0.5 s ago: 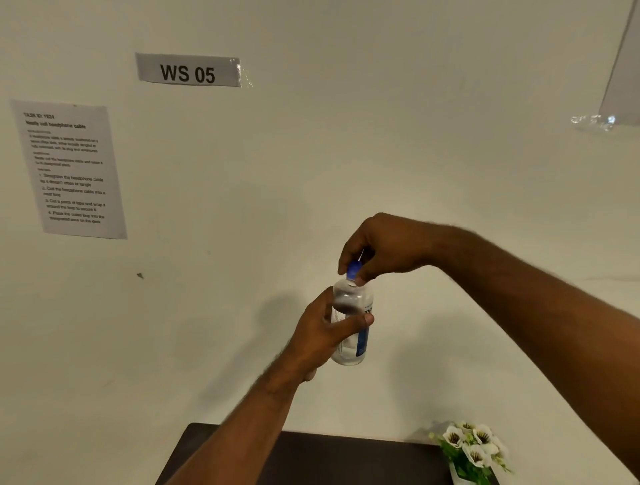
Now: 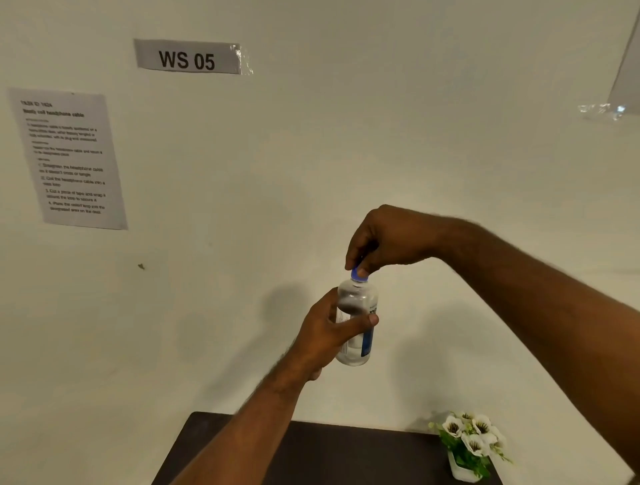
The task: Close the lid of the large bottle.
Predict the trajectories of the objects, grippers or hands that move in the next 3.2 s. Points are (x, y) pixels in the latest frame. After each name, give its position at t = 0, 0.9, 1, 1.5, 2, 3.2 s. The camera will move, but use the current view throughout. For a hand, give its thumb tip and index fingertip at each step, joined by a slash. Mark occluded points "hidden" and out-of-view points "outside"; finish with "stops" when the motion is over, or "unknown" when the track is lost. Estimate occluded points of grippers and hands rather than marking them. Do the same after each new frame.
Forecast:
large clear plastic bottle: (356, 322) (354, 350) (350, 344) (340, 348) (337, 413) outside
dark blue bottle cap: (359, 274) (356, 309) (351, 304) (345, 307) (341, 383) (330, 484)
left hand: (372, 312)/(358, 287) (372, 340)/(353, 321) (367, 335)/(348, 318) (356, 342)/(341, 325) (347, 425)/(338, 391) outside/(332, 481)
right hand: (358, 277)/(345, 266) (340, 301)/(356, 301) (336, 296)/(348, 296) (329, 317)/(336, 295) (332, 420)/(343, 383) outside/(333, 481)

